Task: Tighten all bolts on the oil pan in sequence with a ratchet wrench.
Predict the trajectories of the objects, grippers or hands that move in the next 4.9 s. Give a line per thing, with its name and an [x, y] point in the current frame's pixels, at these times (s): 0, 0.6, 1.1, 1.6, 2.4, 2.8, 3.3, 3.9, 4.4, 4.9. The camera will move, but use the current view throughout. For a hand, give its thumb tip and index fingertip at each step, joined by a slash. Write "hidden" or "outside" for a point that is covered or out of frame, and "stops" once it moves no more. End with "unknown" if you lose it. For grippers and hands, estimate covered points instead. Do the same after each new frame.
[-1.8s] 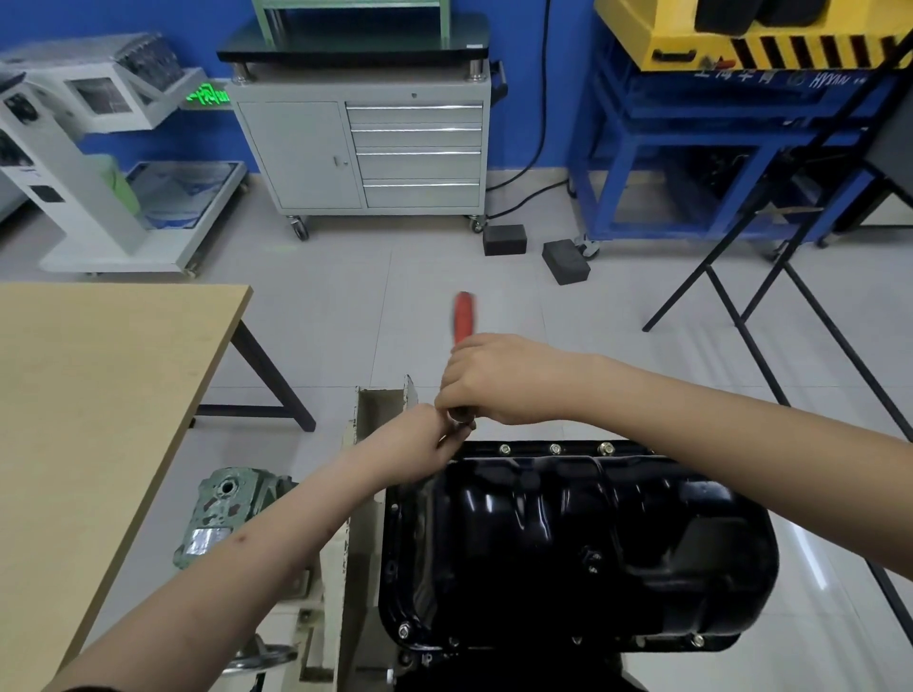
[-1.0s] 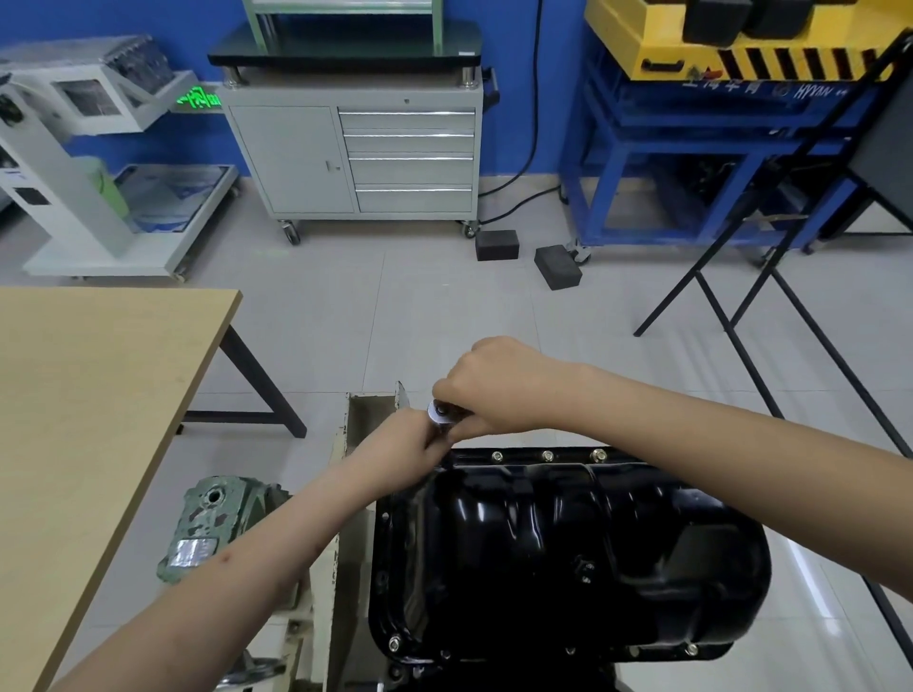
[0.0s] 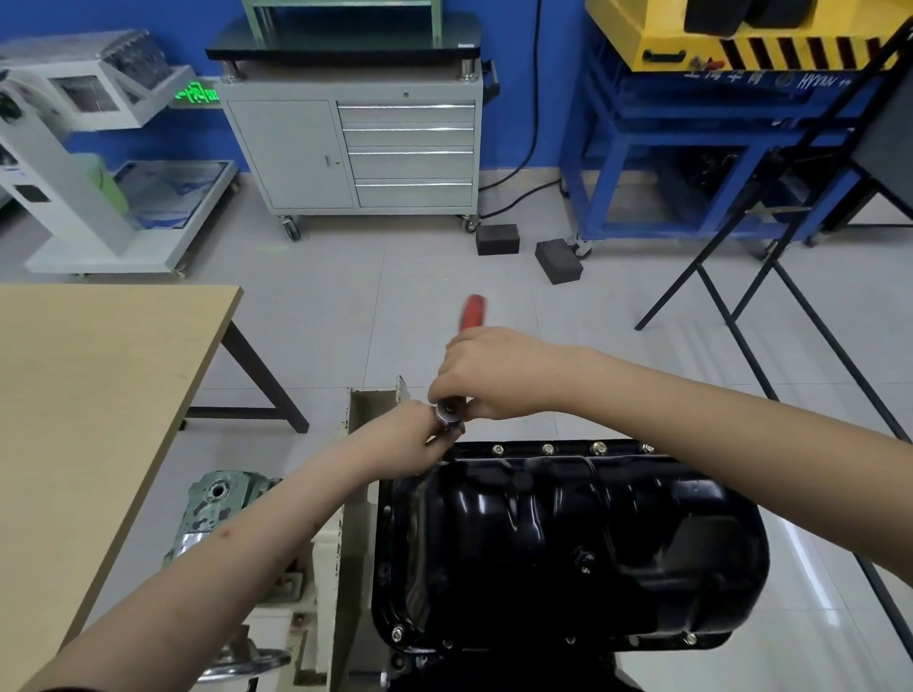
red-handled ratchet wrench: [462, 357] [511, 441] [504, 402] [477, 358] [517, 410] [516, 420] [500, 372] [494, 370] [509, 405] [511, 418]
right hand: [450, 401]/[438, 397] [431, 429]/[461, 403] [442, 418]/[451, 393] [445, 400]/[433, 392] [442, 412]/[458, 385] [438, 419]/[457, 390] [450, 406]/[445, 390] [444, 408]/[442, 386] [435, 415]/[447, 378] [434, 417]/[454, 384]

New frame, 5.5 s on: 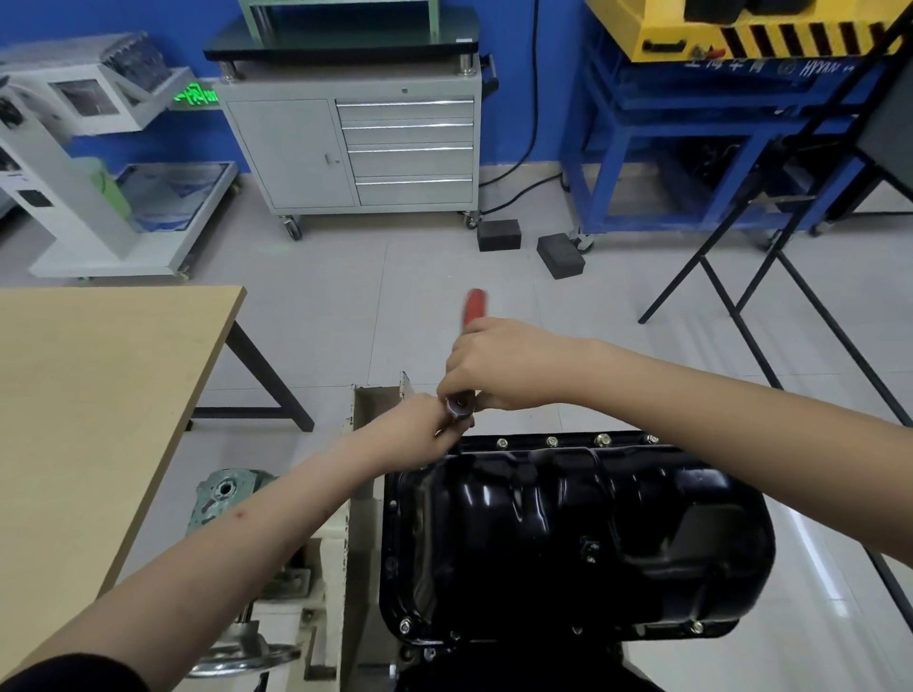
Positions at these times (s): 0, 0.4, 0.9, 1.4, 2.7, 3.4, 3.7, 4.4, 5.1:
red-handled ratchet wrench: [468, 351] [498, 365] [507, 388] [496, 374] [491, 393] [476, 366] [510, 387] [513, 396] [557, 356]
left hand: [464, 411]/[445, 429] [461, 410]/[440, 428] [449, 408]/[444, 426] [460, 412]/[453, 423] [455, 418]/[434, 434] [446, 422]/[441, 435] [439, 427]/[434, 433] [437, 427]/[433, 435] [504, 393]/[500, 405]
right hand: [457, 397]/[446, 394] [451, 402]/[448, 389] [435, 406]/[454, 381] [455, 415]/[449, 394] [483, 396]/[467, 393] [423, 420]/[409, 391] [425, 417]/[436, 377] [422, 415]/[445, 389] [472, 362]/[503, 363]

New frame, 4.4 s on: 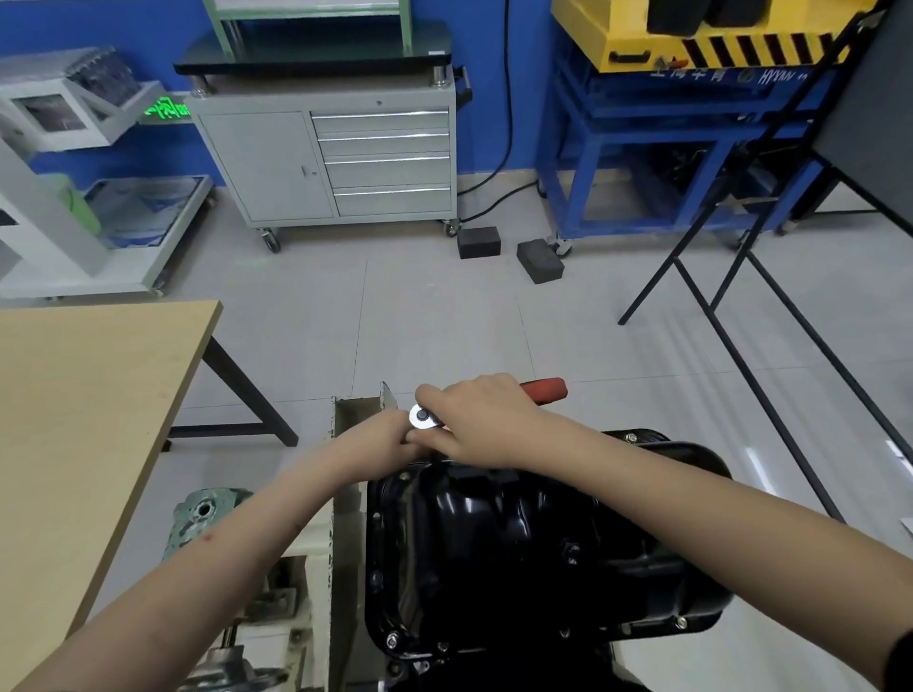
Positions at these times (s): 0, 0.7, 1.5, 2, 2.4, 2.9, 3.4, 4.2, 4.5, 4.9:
red-handled ratchet wrench: [491, 402] [531, 361] [553, 379] [550, 375] [534, 363] [547, 372] [559, 415] [549, 394] [534, 367] [554, 389]
left hand: [417, 436]/[412, 445] [482, 399]/[479, 411] [505, 414]/[475, 435] [504, 422]/[484, 435] [502, 422]/[489, 434] [505, 411]/[476, 435] [497, 406]/[474, 433] [501, 425]/[480, 440] [507, 417]/[487, 437] [503, 411]/[484, 427]
right hand: [399, 425]/[423, 397] [447, 369]/[478, 370] [474, 398]/[491, 389] [484, 413]/[497, 393] [497, 411]/[490, 397] [489, 401]/[496, 378] [481, 406]/[506, 383] [489, 421]/[499, 396] [495, 409]/[489, 398] [493, 409]/[500, 392]

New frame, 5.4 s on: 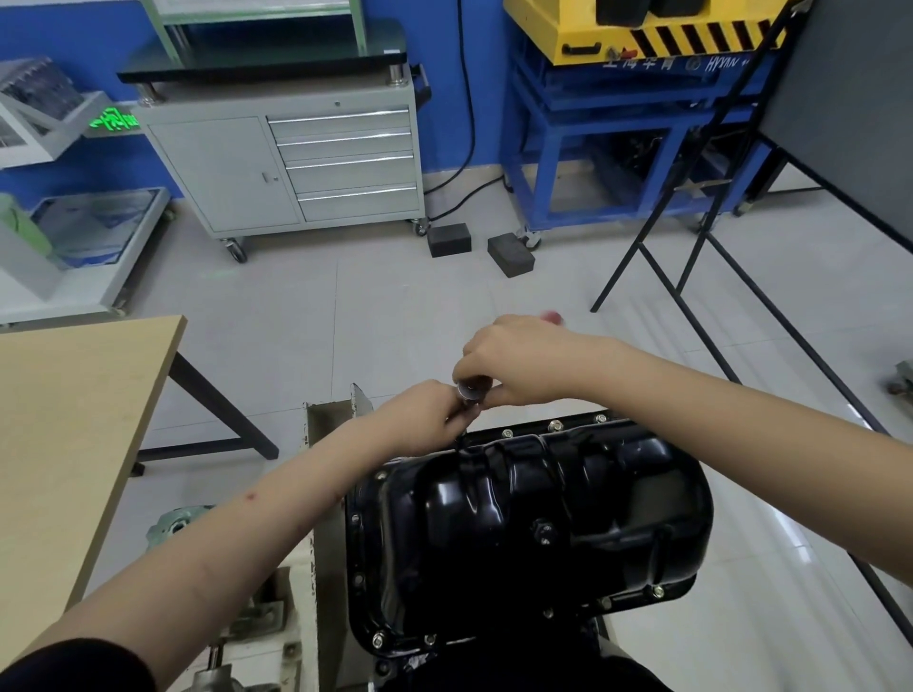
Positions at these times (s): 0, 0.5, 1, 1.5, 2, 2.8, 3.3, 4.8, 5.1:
red-handled ratchet wrench: [509, 355] [488, 345] [488, 347] [488, 343] [498, 352] [497, 362] [468, 345] [529, 421] [505, 363]
right hand: [465, 394]/[465, 384] [466, 386]/[453, 377] [462, 390]/[449, 379] [468, 384]/[453, 374] [460, 394]/[453, 378] [456, 406]/[449, 392] [458, 393]/[441, 385] [453, 407]/[473, 378] [455, 398]/[463, 381]

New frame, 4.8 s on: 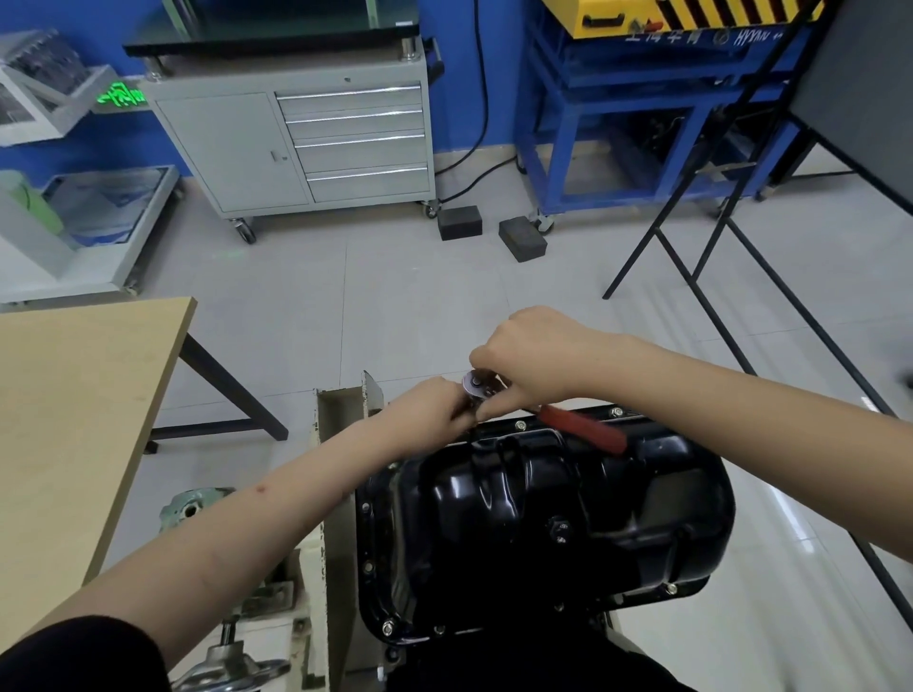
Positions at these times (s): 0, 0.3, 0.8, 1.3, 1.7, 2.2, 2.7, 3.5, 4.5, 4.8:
red-handled ratchet wrench: [545, 414] [522, 353] [529, 369] [513, 344] [529, 374] [531, 400] [502, 340] [512, 346] [525, 361] [501, 336]
right hand: [467, 398]/[488, 368] [470, 390]/[478, 372] [467, 398]/[480, 369] [475, 384]/[466, 379] [463, 396]/[471, 367] [448, 383]/[491, 375] [474, 384]/[465, 376] [476, 384]/[469, 374] [468, 392]/[477, 366] [479, 373]/[468, 372]

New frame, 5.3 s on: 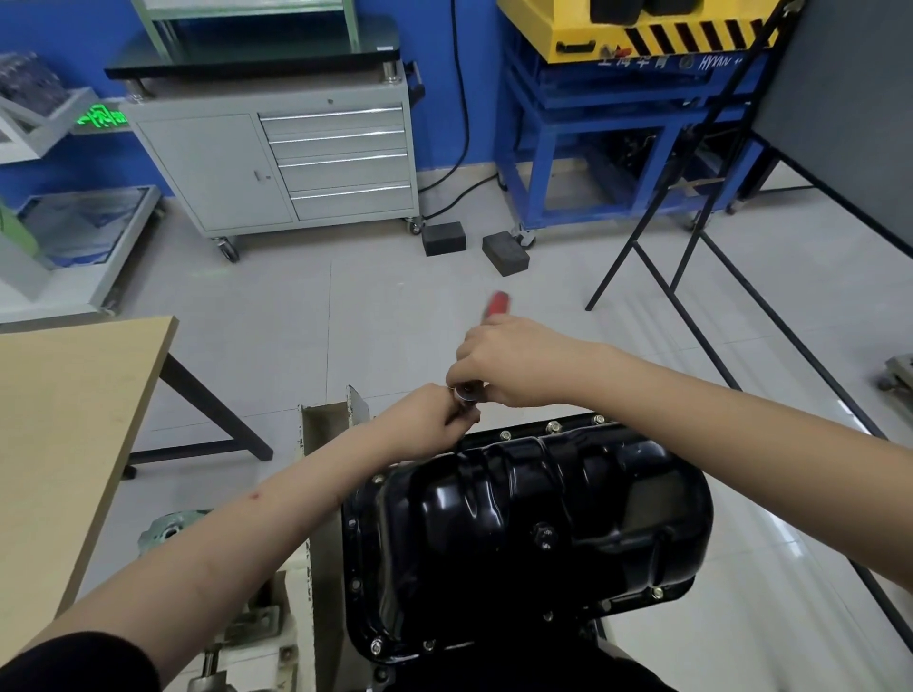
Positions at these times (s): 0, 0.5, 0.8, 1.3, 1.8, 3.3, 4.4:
red-handled ratchet wrench: [482, 347] [505, 360] [514, 381] [481, 349] [478, 347] [520, 382] [527, 406]
left hand: [474, 405]/[453, 424] [470, 407]/[453, 426] [472, 410]/[449, 428] [475, 410]/[452, 428] [472, 407]/[457, 426] [471, 410]/[459, 423] [534, 382]/[496, 409]
right hand: [464, 382]/[453, 380] [459, 393]/[454, 384] [452, 403]/[463, 377] [460, 389]/[447, 383] [459, 389]/[446, 384] [493, 395]/[541, 390] [502, 416]/[542, 430]

